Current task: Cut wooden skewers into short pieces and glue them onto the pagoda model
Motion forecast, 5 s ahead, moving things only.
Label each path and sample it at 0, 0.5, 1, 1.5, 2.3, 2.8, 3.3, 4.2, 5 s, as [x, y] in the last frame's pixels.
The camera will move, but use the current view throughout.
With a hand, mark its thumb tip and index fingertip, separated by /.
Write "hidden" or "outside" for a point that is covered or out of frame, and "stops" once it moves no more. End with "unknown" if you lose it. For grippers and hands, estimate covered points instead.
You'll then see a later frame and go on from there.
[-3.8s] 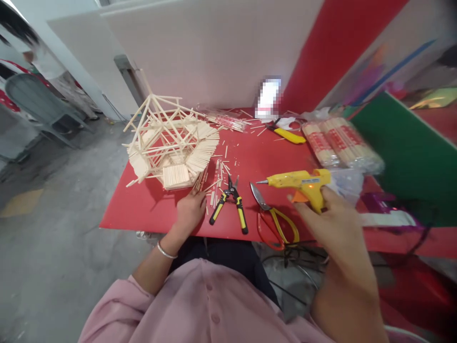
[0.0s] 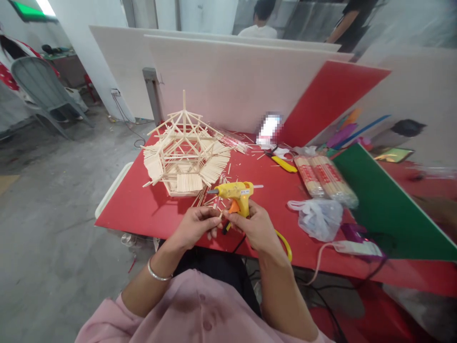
yellow hot glue gun: [238, 193] [247, 187] [336, 220] [282, 197] stops
scissors with red and yellow handles: [273, 237] [273, 237] [273, 237] [275, 225] [255, 240] [243, 237] [241, 236] [239, 241] [236, 228]
short wooden skewer piece: [221, 217] [219, 210] [226, 214] [235, 212] [233, 214] [221, 212] [219, 208] [222, 208] [220, 204]
left hand: [226, 219]/[222, 222] [219, 213]/[217, 216] [232, 216]/[223, 217] [238, 211]/[232, 215] [233, 213]/[229, 215] [227, 219]/[226, 219] [227, 224]/[225, 218] [231, 222]/[227, 219] [229, 212]/[228, 216]
right hand: [225, 211]/[231, 208] [235, 206]/[234, 200] [323, 231]/[322, 232] [276, 223]/[282, 208] [238, 242]/[246, 227] [229, 242]/[236, 226] [226, 240]/[232, 228] [222, 242]/[229, 228] [224, 235]/[232, 221]

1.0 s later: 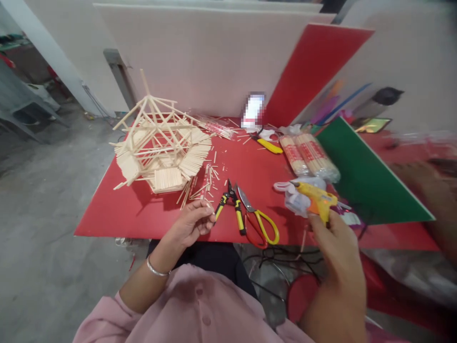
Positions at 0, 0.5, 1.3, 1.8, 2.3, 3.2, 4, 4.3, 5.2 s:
yellow hot glue gun: [318, 197] [268, 180] stops
scissors with red and yellow handles: [253, 215] [260, 211] [239, 230] [227, 228] [226, 228] [225, 232] [221, 219] stops
short wooden skewer piece: [209, 207] [219, 203] [216, 205] [205, 205] [203, 201] [205, 201] [203, 197] [203, 199] [199, 201]
left hand: [214, 208]/[207, 210] [221, 202]/[216, 206] [216, 205]/[212, 207] [211, 211]/[210, 211] [212, 216]/[210, 210] [215, 214]/[212, 212] [212, 204]/[212, 208] [208, 203]/[210, 208] [209, 206]/[207, 211]
right hand: [306, 210]/[306, 210] [263, 207]/[268, 192] [225, 233]/[232, 216] [216, 234]/[222, 216] [213, 232]/[219, 219] [210, 234]/[216, 219] [211, 227]/[218, 212] stops

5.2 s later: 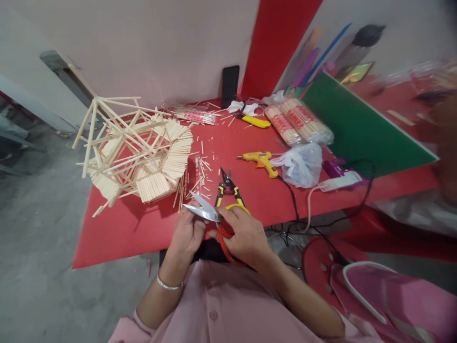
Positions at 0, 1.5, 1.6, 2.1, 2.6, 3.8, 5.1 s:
yellow hot glue gun: [261, 160] [261, 160] [261, 160] [261, 160] [261, 160] [294, 143] [194, 156]
scissors with red and yellow handles: [218, 220] [218, 219] [218, 219] [217, 219] [234, 205] [250, 199] [250, 199]
short wooden skewer piece: [193, 203] hidden hidden hidden [198, 202] [172, 198] [170, 192]
left hand: [204, 206]/[204, 212] [201, 200]/[200, 208] [201, 201]/[200, 209] [201, 202]/[199, 208] [200, 198]/[197, 210] [170, 205]/[177, 210] [170, 195]/[175, 203]
right hand: [213, 228]/[215, 210] [215, 223]/[216, 211] [214, 223]/[216, 212] [215, 222]/[214, 210] [227, 210]/[233, 196] [287, 172]/[275, 161] [199, 166]/[202, 152]

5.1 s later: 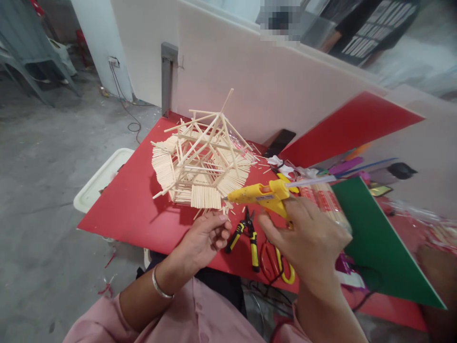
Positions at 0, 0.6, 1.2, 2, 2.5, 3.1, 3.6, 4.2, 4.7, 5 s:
right hand: [268, 206]/[278, 197] [263, 204]/[279, 197] [264, 203]/[277, 196] [258, 204]/[276, 191] [262, 205]/[276, 190] [262, 204]/[276, 191] [260, 206]/[277, 194] [260, 208]/[277, 193] [259, 205]/[274, 190] [259, 204]/[274, 188]

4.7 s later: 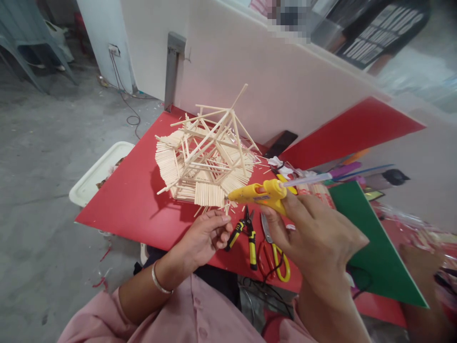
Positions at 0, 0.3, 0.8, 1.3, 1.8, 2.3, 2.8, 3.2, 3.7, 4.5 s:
yellow hot glue gun: [266, 193] [266, 193] [267, 192] [271, 195] [277, 192] [270, 190] [269, 189] [269, 189] [269, 196] [275, 195]
left hand: [232, 216]/[221, 218] [231, 216]/[221, 216] [230, 214]/[222, 216] [233, 209]/[229, 219] [234, 211]/[228, 217] [235, 215]/[229, 218] [234, 215]/[227, 217] [234, 214]/[229, 217] [234, 215]/[227, 217] [235, 211]/[231, 218]
right hand: [264, 205]/[281, 190] [264, 203]/[281, 189] [267, 206]/[279, 189] [271, 209]/[285, 194] [266, 206]/[288, 192] [270, 201]/[283, 193] [272, 199]/[280, 194] [274, 199]/[279, 194] [271, 205]/[281, 197] [280, 206]/[288, 193]

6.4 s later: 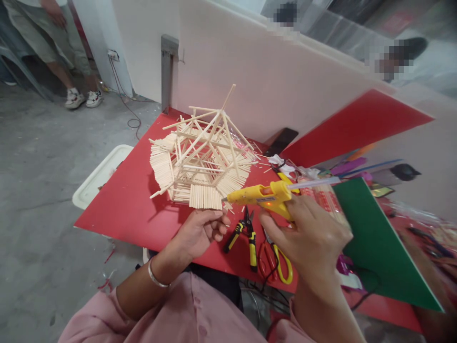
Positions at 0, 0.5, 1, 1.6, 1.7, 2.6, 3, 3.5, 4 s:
yellow hot glue gun: [267, 194] [268, 195] [268, 196] [269, 196] [268, 196] [318, 225] [303, 222] [294, 217] [298, 220]
left hand: [222, 213]/[224, 215] [224, 211]/[225, 215] [224, 212]/[225, 213] [223, 213]/[225, 213] [223, 213]/[226, 214] [215, 229]/[209, 229] [232, 228]/[234, 232] [241, 207]/[241, 210] [253, 245]/[242, 242]
right hand: [267, 206]/[279, 199] [266, 207]/[278, 199] [267, 208]/[279, 201] [267, 207]/[279, 200] [267, 207]/[279, 200] [325, 241]/[321, 247] [312, 231]/[303, 245] [301, 225]/[293, 236] [306, 230]/[297, 243]

